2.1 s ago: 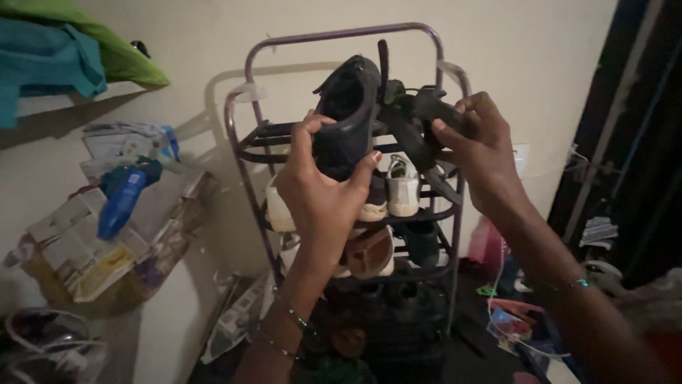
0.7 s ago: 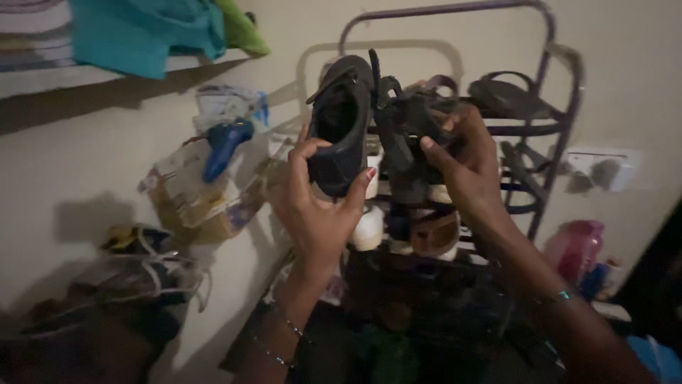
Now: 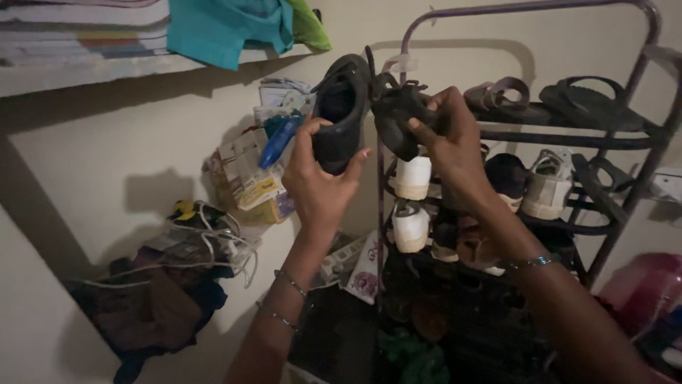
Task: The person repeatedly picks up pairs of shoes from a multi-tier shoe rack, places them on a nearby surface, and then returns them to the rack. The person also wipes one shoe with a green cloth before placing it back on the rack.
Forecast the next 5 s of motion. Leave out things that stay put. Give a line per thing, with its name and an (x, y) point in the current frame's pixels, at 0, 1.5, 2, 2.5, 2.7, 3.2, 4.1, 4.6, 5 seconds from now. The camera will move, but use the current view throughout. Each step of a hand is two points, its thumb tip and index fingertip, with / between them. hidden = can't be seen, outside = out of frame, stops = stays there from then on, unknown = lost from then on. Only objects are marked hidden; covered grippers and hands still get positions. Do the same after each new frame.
black strap shoe: (341, 112) (310, 255) (322, 293) (319, 327) (320, 331) (321, 329) (323, 319) (323, 318) hidden
black strappy sandal: (403, 115) (342, 255) (352, 297) (345, 325) (345, 325) (349, 327) (349, 321) hidden hidden
left hand: (367, 151)/(324, 126) (328, 282)/(301, 273) (338, 320)/(319, 312) (334, 345)/(318, 336) (333, 350)/(320, 341) (335, 347)/(319, 337) (338, 349)/(323, 330) (340, 336)/(317, 319) (345, 296)/(325, 283)
right hand: (412, 124)/(431, 115) (349, 268)/(352, 251) (354, 308)/(356, 293) (350, 336)/(351, 318) (347, 338)/(344, 328) (341, 340)/(344, 330) (346, 341)/(346, 325) (346, 336)/(344, 324) (358, 312)/(357, 296)

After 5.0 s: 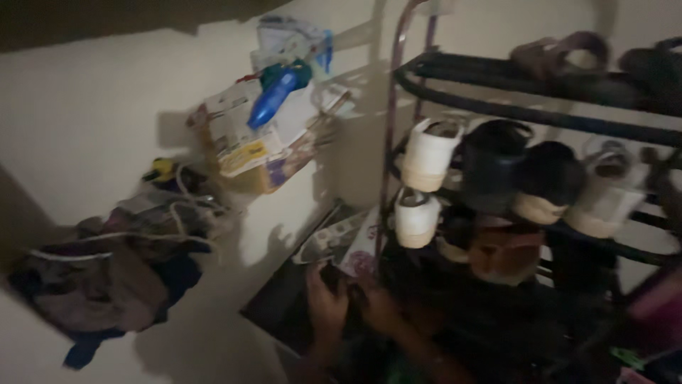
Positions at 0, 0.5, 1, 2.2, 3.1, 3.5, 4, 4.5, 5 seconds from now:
pink-strapped flip-flop: (561, 62) (561, 62) (556, 48) (540, 35) (414, 49) (363, 83) (299, 156) (281, 233) (271, 273)
dark flip-flop: (652, 66) (652, 66) outside outside (578, 46) (517, 69) (399, 148) (337, 233) (314, 264)
left hand: (343, 277)/(322, 262) (496, 174)/(487, 160) (669, 70)/(630, 51) (632, 42)/(604, 10) (471, 87)/(443, 69) (391, 137)/(353, 98) (300, 217)/(263, 185) (277, 274)/(253, 248) (268, 299)/(253, 282)
right hand: (357, 292)/(356, 274) (488, 224)/(487, 181) (679, 88)/outside outside (578, 90)/(613, 69) (525, 137)/(556, 107) (395, 202)/(425, 171) (331, 266)/(350, 245) (305, 290)/(321, 275)

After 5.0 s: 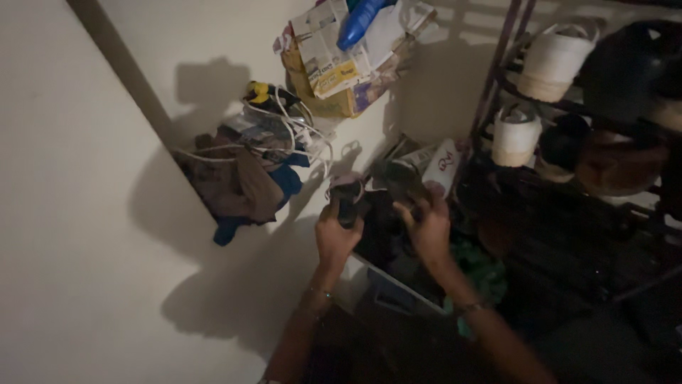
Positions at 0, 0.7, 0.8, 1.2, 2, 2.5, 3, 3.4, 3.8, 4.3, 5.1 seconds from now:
pink-strapped flip-flop: (346, 198) (338, 221) (337, 220) (338, 223) (344, 218) (346, 218) (346, 219) (346, 217) (348, 218) (352, 215) (357, 225)
dark flip-flop: (403, 185) (386, 211) (382, 209) (378, 211) (377, 210) (374, 215) (374, 213) (375, 211) (378, 213) (379, 213) (380, 223)
left hand: (357, 215)/(343, 199) (354, 235)/(341, 227) (352, 236)/(338, 223) (350, 238)/(341, 229) (358, 236)/(346, 228) (362, 236)/(350, 229) (363, 241)/(348, 234) (359, 233)/(351, 223) (365, 241)/(357, 224) (370, 238)/(360, 222) (390, 224)/(387, 222)
right hand: (397, 207)/(413, 193) (378, 227)/(388, 220) (376, 227)/(385, 219) (372, 231)/(383, 216) (368, 237)/(378, 218) (367, 244)/(374, 230) (370, 245)/(376, 227) (369, 243)/(377, 219) (371, 249)/(375, 221) (374, 242)/(371, 223) (400, 243)/(399, 230)

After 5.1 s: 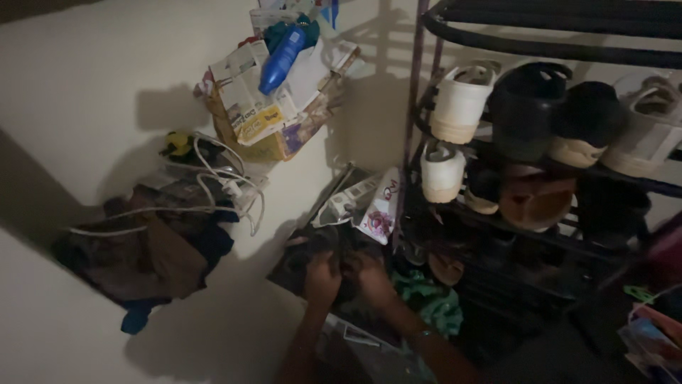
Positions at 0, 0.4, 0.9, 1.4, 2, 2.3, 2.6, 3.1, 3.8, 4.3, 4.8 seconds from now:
white sneaker: (462, 102) (462, 102) (462, 102) (462, 102) (462, 102) (462, 102) (462, 102) (471, 83) (463, 87) (466, 86) (452, 92)
black lace-up shoe: (526, 111) (526, 111) (526, 111) (526, 111) (526, 111) (526, 111) (526, 111) (527, 87) (522, 87) (523, 87) (522, 94)
left hand: (335, 257)/(333, 254) (358, 260)/(359, 250) (402, 264)/(401, 255) (440, 249)/(441, 238) (484, 191)/(487, 175) (495, 154)/(499, 138) (509, 121)/(513, 106) (505, 105)/(478, 65) (486, 110)/(456, 67) (492, 103)/(466, 71) (463, 111)/(444, 74)
right hand: (348, 275)/(345, 261) (373, 277)/(365, 254) (411, 276)/(408, 260) (457, 267)/(453, 247) (504, 207)/(506, 184) (514, 174)/(515, 145) (528, 142)/(535, 113) (516, 125)/(552, 78) (505, 121)/(537, 83) (508, 117)/(542, 86) (513, 126)/(549, 98)

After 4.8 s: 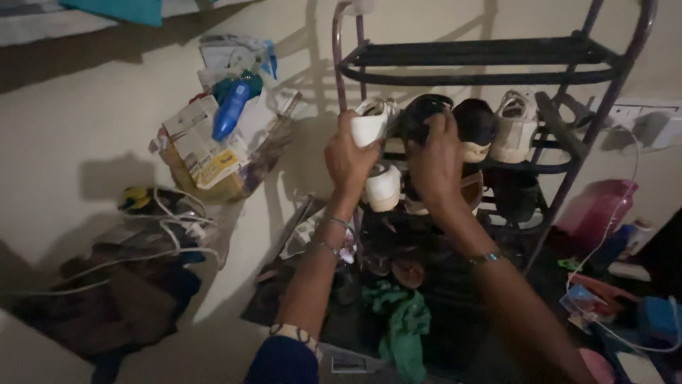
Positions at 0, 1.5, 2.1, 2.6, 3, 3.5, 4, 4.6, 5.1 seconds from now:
white sneaker: (370, 124) (274, 221) (274, 248) (278, 252) (283, 251) (284, 253) (280, 256) (279, 251) (283, 258)
black lace-up shoe: (423, 119) (338, 219) (325, 240) (321, 246) (322, 248) (315, 248) (309, 247) (310, 247) (315, 249)
left hand: (376, 137)/(355, 112) (286, 244)/(252, 229) (288, 267)/(260, 256) (295, 268)/(272, 260) (298, 267)/(277, 260) (299, 270)/(280, 264) (296, 273)/(279, 267) (295, 267)/(279, 261) (294, 282)/(271, 274)
right hand: (412, 143)/(430, 120) (355, 248)/(379, 211) (335, 260)/(350, 233) (330, 263)/(342, 235) (331, 262)/(337, 250) (325, 268)/(336, 238) (318, 273)/(323, 266) (320, 277)/(323, 270) (324, 280)/(326, 265)

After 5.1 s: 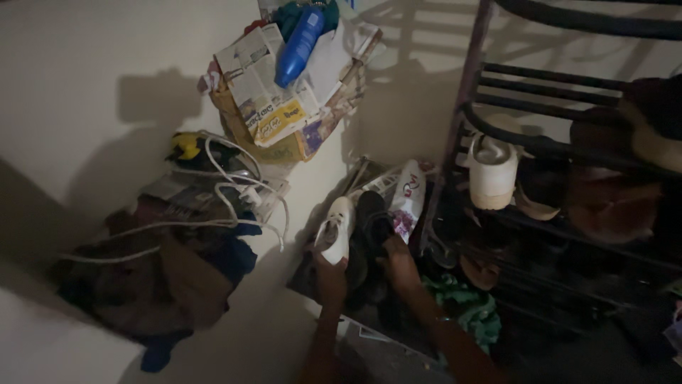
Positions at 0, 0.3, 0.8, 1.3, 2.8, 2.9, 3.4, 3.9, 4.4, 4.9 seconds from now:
white sneaker: (336, 231) (339, 230) (332, 231) (331, 240) (383, 270) stops
black lace-up shoe: (374, 226) (372, 225) (378, 227) (389, 241) (489, 277) stops
black sneaker with cream sole: (655, 123) (655, 123) (655, 123) (655, 123) (655, 123) (655, 123) (669, 109) (665, 107) (641, 91) (603, 106)
left hand: (345, 258)/(319, 246) (349, 257)/(327, 236) (344, 263)/(317, 240) (350, 264)/(322, 251) outside outside outside outside outside outside
right hand: (379, 261)/(383, 244) (380, 259)/(378, 246) (391, 264)/(390, 241) (414, 281)/(403, 250) outside outside outside outside outside outside

